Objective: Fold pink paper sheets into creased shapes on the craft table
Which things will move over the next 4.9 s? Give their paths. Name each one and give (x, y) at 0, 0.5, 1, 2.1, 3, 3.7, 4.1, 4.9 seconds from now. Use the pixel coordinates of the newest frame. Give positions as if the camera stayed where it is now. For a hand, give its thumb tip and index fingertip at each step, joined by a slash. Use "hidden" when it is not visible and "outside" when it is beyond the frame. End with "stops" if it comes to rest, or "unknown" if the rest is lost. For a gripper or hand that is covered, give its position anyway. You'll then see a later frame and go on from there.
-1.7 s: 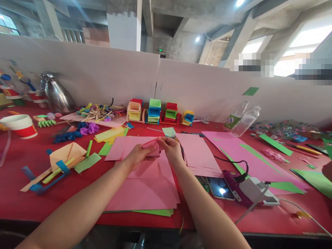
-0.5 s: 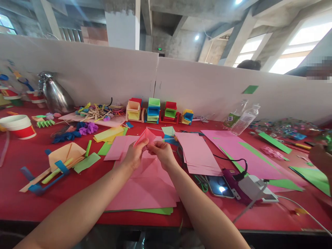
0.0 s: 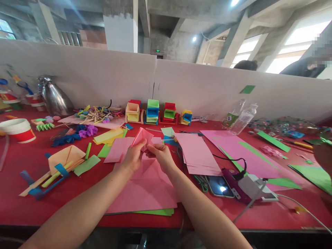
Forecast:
small folded pink paper: (143, 138) (142, 137) (141, 140) (146, 155) (146, 156) (146, 156) (146, 157) (144, 154)
left hand: (147, 139)/(145, 144) (147, 139)/(144, 145) (146, 139)/(143, 146) (144, 150)/(147, 145) (148, 147)/(144, 151) (150, 147)/(143, 153) (151, 149)/(142, 151) (147, 147)/(138, 150)
right hand: (147, 144)/(146, 150) (146, 146)/(146, 150) (143, 149)/(146, 154) (151, 153)/(158, 155) (151, 148)/(156, 152) (151, 145)/(153, 148) (150, 149)/(153, 152) (152, 152)/(154, 156)

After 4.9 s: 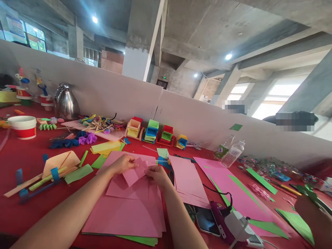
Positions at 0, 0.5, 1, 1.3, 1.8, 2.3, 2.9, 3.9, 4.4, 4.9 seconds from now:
small folded pink paper: (136, 172) (137, 170) (135, 168) (135, 169) (134, 168) (137, 174) (138, 178) (135, 172) (135, 169) (136, 180)
right hand: (144, 171)/(146, 175) (146, 169)/(148, 172) (146, 168)/(146, 170) (146, 168)/(147, 170) (145, 168)/(146, 171) (143, 168)/(149, 174) (144, 166)/(144, 168) (143, 168)/(148, 175) (145, 168)/(147, 173) (143, 172)/(145, 171)

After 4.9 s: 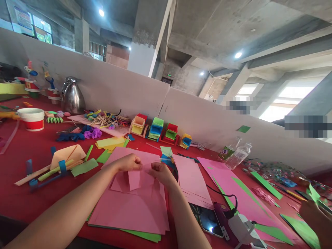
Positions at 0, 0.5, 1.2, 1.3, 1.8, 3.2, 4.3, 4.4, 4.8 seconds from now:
small folded pink paper: (141, 177) (157, 153) (148, 157) stops
left hand: (144, 167)/(138, 169) (152, 162)/(152, 160) (151, 160)/(151, 159) (150, 158)/(150, 159) (148, 155)/(147, 156) (150, 160)/(151, 161) (149, 160)/(150, 161) (149, 159)/(151, 161) (146, 153)/(152, 159)
right hand: (148, 170)/(150, 169) (159, 157)/(160, 158) (158, 159)/(159, 149) (158, 159)/(159, 150) (159, 159)/(158, 152) (157, 158)/(158, 159) (158, 159)/(158, 158) (156, 160)/(156, 158) (155, 161)/(152, 157)

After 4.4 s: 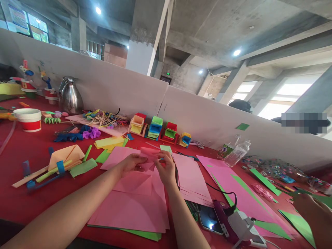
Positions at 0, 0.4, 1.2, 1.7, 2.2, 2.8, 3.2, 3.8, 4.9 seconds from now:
left hand: (149, 158)/(150, 160) (146, 152)/(151, 158) (147, 152)/(146, 155) (149, 156)/(144, 160) (143, 149)/(149, 154) (144, 149)/(150, 157) (143, 147)/(145, 156) (144, 148)/(146, 156) (147, 152)/(153, 156)
right hand: (155, 159)/(155, 158) (155, 160)/(151, 156) (155, 161)/(151, 155) (156, 160)/(153, 156) (155, 162)/(149, 154) (151, 166)/(146, 156) (144, 167)/(144, 158) (149, 163)/(146, 156) (154, 163)/(149, 164)

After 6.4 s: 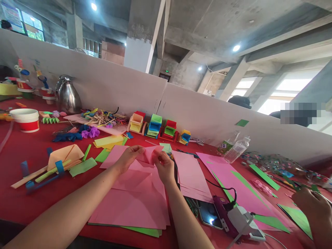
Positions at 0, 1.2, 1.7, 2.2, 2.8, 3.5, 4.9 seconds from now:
left hand: (145, 149)/(145, 152) (144, 149)/(142, 155) (142, 146)/(141, 155) (144, 153)/(141, 156) (145, 150)/(144, 155) (148, 155)/(142, 164) (145, 149)/(144, 159)
right hand: (155, 157)/(152, 152) (153, 157)/(151, 152) (153, 157)/(152, 151) (157, 156)/(156, 150) (157, 156)/(154, 152) (157, 160)/(152, 163) (154, 158)/(154, 150)

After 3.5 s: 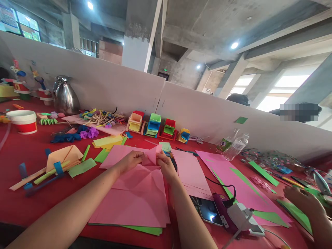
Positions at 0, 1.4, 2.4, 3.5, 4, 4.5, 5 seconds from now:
left hand: (148, 155)/(142, 164) (144, 148)/(144, 158) (147, 155)/(150, 149) (146, 150)/(146, 156) (146, 151)/(146, 154) (147, 153)/(150, 153) (150, 156)/(153, 155)
right hand: (156, 159)/(152, 162) (154, 157)/(153, 149) stops

